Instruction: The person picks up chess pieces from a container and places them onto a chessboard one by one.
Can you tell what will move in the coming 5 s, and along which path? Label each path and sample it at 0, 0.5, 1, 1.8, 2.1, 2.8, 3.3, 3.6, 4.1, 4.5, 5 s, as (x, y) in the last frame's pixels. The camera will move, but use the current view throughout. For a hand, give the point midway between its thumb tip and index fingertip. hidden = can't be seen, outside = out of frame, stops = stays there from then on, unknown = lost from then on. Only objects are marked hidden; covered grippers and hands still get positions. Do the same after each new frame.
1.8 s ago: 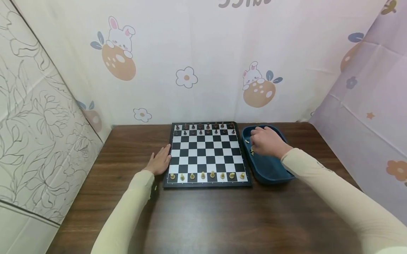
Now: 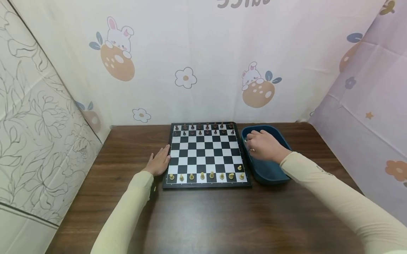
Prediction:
gold chess pawn: (255, 148) (255, 148) (254, 150) (254, 148) (256, 149) (241, 154) (231, 165) (229, 167) stops
right hand: (257, 151) (266, 146) (261, 149) (262, 148) (263, 148) (247, 155) (235, 168) (234, 168) (242, 161) (256, 145) (260, 141)

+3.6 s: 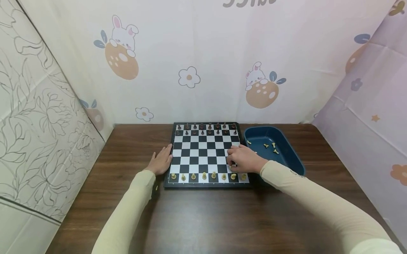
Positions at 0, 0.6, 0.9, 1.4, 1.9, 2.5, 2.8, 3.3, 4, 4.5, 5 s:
gold chess pawn: (249, 143) (249, 143) (249, 143) (249, 143) (249, 143) (251, 145) (253, 143) (239, 146) (222, 167) stops
right hand: (236, 169) (244, 162) (259, 146) (263, 142) (259, 144) (261, 144) (262, 142) (246, 149) (228, 165) (235, 158) (259, 143)

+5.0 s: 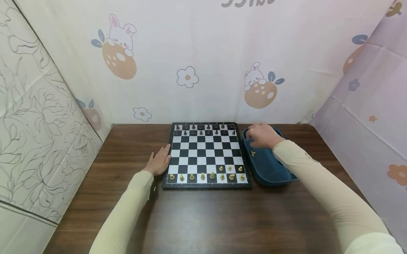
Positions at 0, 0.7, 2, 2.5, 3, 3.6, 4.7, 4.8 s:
gold chess pawn: (253, 152) (253, 152) (254, 144) (235, 148) (214, 164) (212, 168) stops
right hand: (258, 143) (262, 152) (261, 144) (241, 149) (219, 164) (215, 167) (240, 154) (245, 153)

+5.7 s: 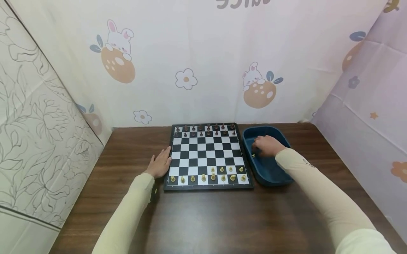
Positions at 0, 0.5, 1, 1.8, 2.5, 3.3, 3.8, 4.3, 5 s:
gold chess pawn: (254, 155) (254, 156) (258, 154) (241, 152) (209, 163) (202, 170) stops
right hand: (264, 154) (262, 156) (265, 155) (249, 151) (216, 162) (205, 169) (216, 161) (244, 149) (269, 143)

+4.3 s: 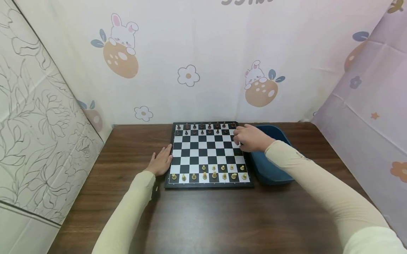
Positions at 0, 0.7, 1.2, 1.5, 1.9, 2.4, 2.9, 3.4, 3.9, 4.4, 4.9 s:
gold chess pawn: (265, 144) (265, 144) (263, 143) (263, 143) (262, 143) (251, 136) (209, 149) (194, 163) (194, 168) stops
right hand: (245, 147) (270, 142) (272, 142) (272, 141) (271, 140) (259, 136) (217, 150) (200, 163) (199, 167) (221, 155) (258, 141)

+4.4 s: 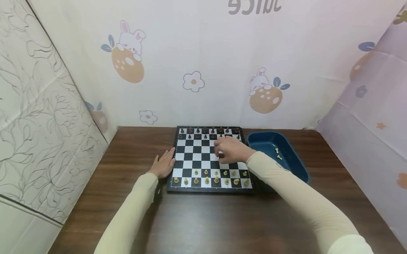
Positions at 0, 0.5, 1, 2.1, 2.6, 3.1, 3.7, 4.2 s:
gold chess pawn: (279, 157) (279, 157) (279, 157) (279, 157) (273, 154) (255, 148) (216, 151) (191, 163)
right hand: (224, 161) (261, 148) (282, 151) (289, 157) (283, 155) (264, 148) (223, 151) (195, 162)

